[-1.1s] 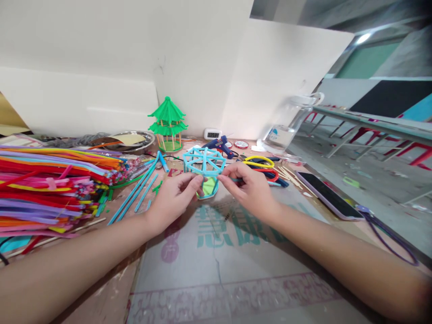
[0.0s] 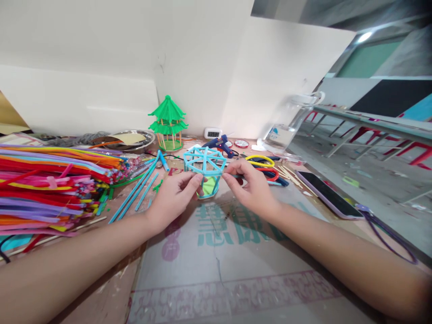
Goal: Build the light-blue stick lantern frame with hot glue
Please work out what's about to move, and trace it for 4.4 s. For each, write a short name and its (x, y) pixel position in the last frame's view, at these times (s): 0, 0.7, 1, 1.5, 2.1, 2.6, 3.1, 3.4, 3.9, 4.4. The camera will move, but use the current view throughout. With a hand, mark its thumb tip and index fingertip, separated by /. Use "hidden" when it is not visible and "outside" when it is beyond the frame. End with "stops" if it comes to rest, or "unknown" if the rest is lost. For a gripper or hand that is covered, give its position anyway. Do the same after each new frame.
left hand: (203, 176)/(201, 194) (192, 170)/(184, 185) (200, 179)/(206, 161) (201, 179)/(207, 169) (201, 177)/(207, 172) (185, 154)/(185, 154) (157, 121)/(157, 154) (188, 151)/(184, 162) (184, 162)/(171, 178) (193, 174)/(196, 158)
right hand: (225, 175)/(226, 176) (222, 179)/(220, 161) (222, 178)/(219, 162) (222, 178)/(218, 166) (223, 176)/(221, 169) (224, 176)/(223, 174) stops

